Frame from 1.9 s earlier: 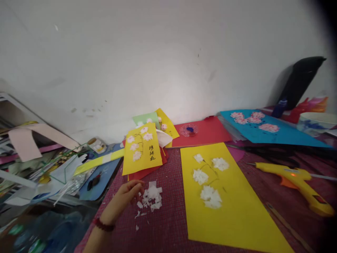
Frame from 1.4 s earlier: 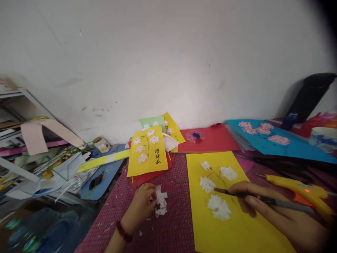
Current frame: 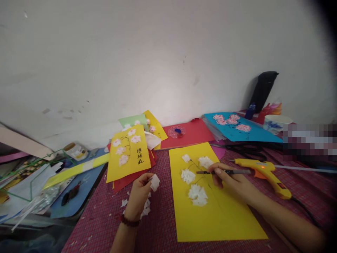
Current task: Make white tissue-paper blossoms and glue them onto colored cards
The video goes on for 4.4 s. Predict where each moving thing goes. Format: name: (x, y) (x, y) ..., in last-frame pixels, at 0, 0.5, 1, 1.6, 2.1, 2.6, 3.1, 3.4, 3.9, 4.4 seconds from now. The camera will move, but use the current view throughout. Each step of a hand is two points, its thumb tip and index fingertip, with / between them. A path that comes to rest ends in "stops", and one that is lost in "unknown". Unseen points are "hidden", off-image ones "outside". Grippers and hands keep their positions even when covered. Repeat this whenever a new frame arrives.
black pen: (223, 172) (223, 173) (223, 172) (224, 172) (224, 171) (225, 171) (227, 170) (228, 167) (232, 162) (228, 158)
small white tissue piece: (155, 183) (169, 186) (166, 187) (166, 187) (166, 187) (166, 187) (165, 187) (167, 185) hidden hidden
left hand: (157, 181)/(157, 179) (154, 177)/(150, 176) (163, 186)/(162, 184) (160, 184)/(161, 189) (164, 194)/(166, 195) (157, 186)/(159, 188) (157, 182)/(157, 182) (166, 187)/(170, 186) (132, 195)/(133, 194) (169, 227)/(170, 201)
right hand: (215, 169)/(211, 176) (214, 170)/(211, 176) (215, 170)/(210, 174) (215, 169)/(211, 176) (216, 169)/(210, 171) (217, 168)/(210, 171) (218, 167)/(212, 172) (220, 164)/(214, 168) (221, 161)/(217, 163) (219, 161)/(216, 160)

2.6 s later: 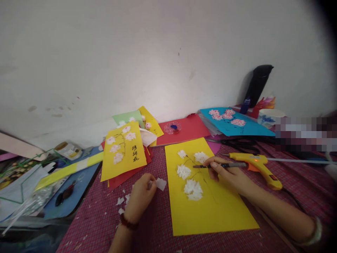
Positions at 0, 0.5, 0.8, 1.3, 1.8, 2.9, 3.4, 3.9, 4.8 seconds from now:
black pen: (220, 165) (221, 164) (223, 162) (227, 157) (222, 153) (245, 173) (193, 181) (155, 171) (159, 173)
left hand: (153, 183)/(155, 185) (152, 179)/(153, 179) (161, 184)/(165, 182) (127, 193)/(129, 192) (164, 223)/(166, 198) unknown
right hand: (212, 163)/(205, 166) (213, 162)/(207, 167) (215, 158)/(209, 163) (216, 156)/(212, 158) (214, 156)/(211, 155) (234, 174)/(223, 168) (205, 208)/(193, 190) (262, 175)/(268, 174) unknown

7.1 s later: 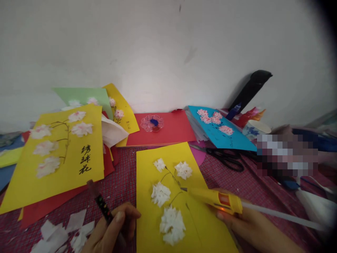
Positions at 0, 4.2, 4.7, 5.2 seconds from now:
yellow hot glue gun: (220, 201) outside outside outside
right hand: (215, 211)/(204, 200) outside outside outside

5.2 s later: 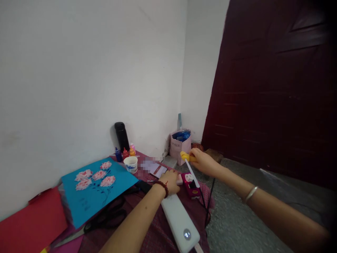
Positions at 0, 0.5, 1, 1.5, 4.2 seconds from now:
yellow hot glue gun: (187, 157) (183, 167) (187, 169) (185, 166) (186, 191)
left hand: (180, 184)/(180, 177) (182, 194)/(178, 184) (181, 191)/(178, 183) (169, 188)/(165, 173) unknown
right hand: (193, 162)/(190, 157) (191, 172)/(187, 168) (191, 176)/(190, 171) (193, 174)/(190, 170) unknown

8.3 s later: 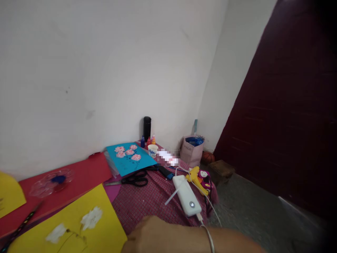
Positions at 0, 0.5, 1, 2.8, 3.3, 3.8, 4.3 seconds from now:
yellow card with white blossoms: (74, 228) (74, 228) (74, 228) (45, 217) outside outside outside
thin wooden stick: outside outside outside (171, 241) (133, 246) (95, 244) outside
right hand: outside (117, 236)/(111, 212) (122, 229)/(115, 206) outside outside outside outside

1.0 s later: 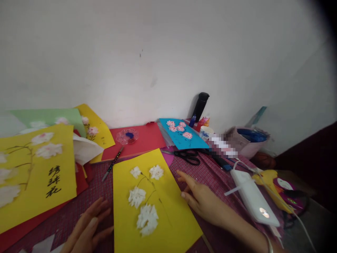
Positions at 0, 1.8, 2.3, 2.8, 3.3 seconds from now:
yellow card with white blossoms: (150, 205) (137, 175) (162, 218) (166, 221) (166, 221)
small white tissue piece: hidden (126, 200) (126, 200) (123, 202) (113, 208)
thin wooden stick: (207, 242) (251, 245) (208, 229) (168, 203) outside
right hand: (185, 195)/(177, 173) outside/(235, 245) outside (183, 231)/(180, 241) outside

